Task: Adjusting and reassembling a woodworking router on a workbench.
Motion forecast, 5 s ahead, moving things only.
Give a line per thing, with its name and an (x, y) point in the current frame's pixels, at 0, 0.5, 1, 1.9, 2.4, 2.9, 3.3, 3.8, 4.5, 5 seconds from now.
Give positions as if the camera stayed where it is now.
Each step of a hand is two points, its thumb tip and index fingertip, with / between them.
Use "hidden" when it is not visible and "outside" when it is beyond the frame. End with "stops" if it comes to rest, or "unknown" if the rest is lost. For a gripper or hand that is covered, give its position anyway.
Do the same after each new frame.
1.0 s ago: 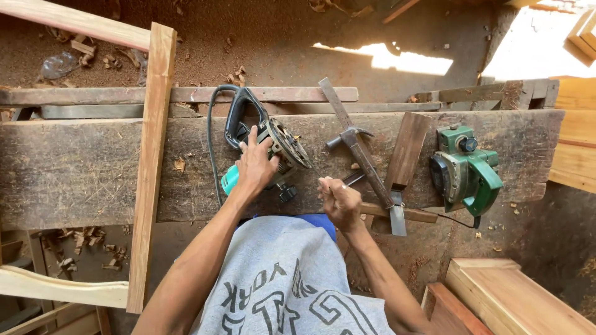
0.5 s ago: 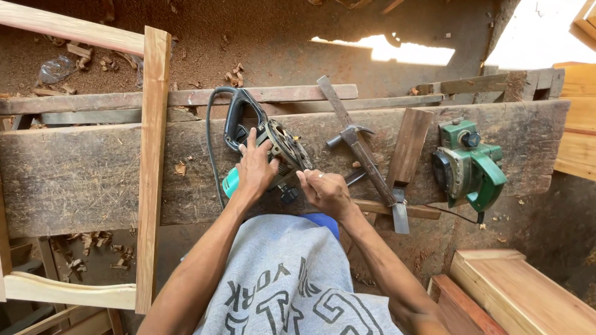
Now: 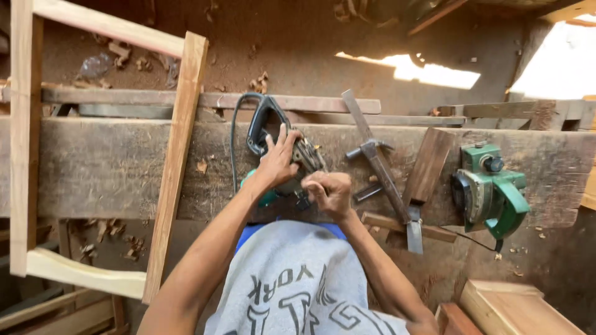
teal and black wood router: (281, 160) (287, 154) (283, 159) (287, 159) (277, 163) (272, 154) (277, 147) (271, 159) (270, 142) (273, 160)
left hand: (295, 167)/(299, 136) (295, 174)/(298, 133) (290, 180)/(292, 165) (296, 165)/(288, 126) (300, 165)/(294, 134) (298, 165)/(300, 128) (308, 161)/(293, 125) (299, 170)/(290, 137) (299, 156)/(286, 129) (301, 168)/(292, 141)
right hand: (307, 182)/(308, 187) (279, 182)/(302, 177) (247, 90)/(262, 108) (376, 147)/(359, 170) (269, 107)/(268, 123) (243, 88)/(253, 101) (281, 61)/(286, 76) (244, 102)/(261, 110) (252, 95)/(256, 104) (255, 100)/(262, 107)

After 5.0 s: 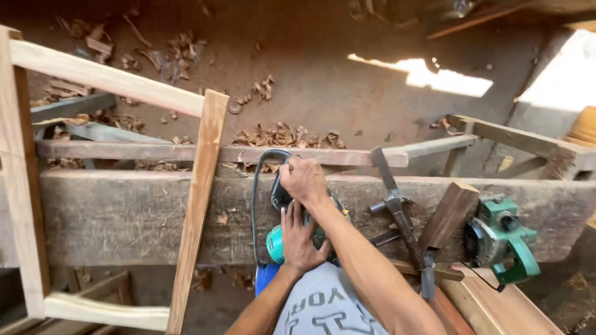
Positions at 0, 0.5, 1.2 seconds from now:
teal and black wood router: (300, 216) (298, 217) (312, 227)
left hand: (328, 227)/(320, 197) (324, 226)/(316, 201) (328, 218)/(334, 207)
right hand: (283, 151)/(290, 156) (289, 155)/(301, 155) (368, 251)/(367, 254)

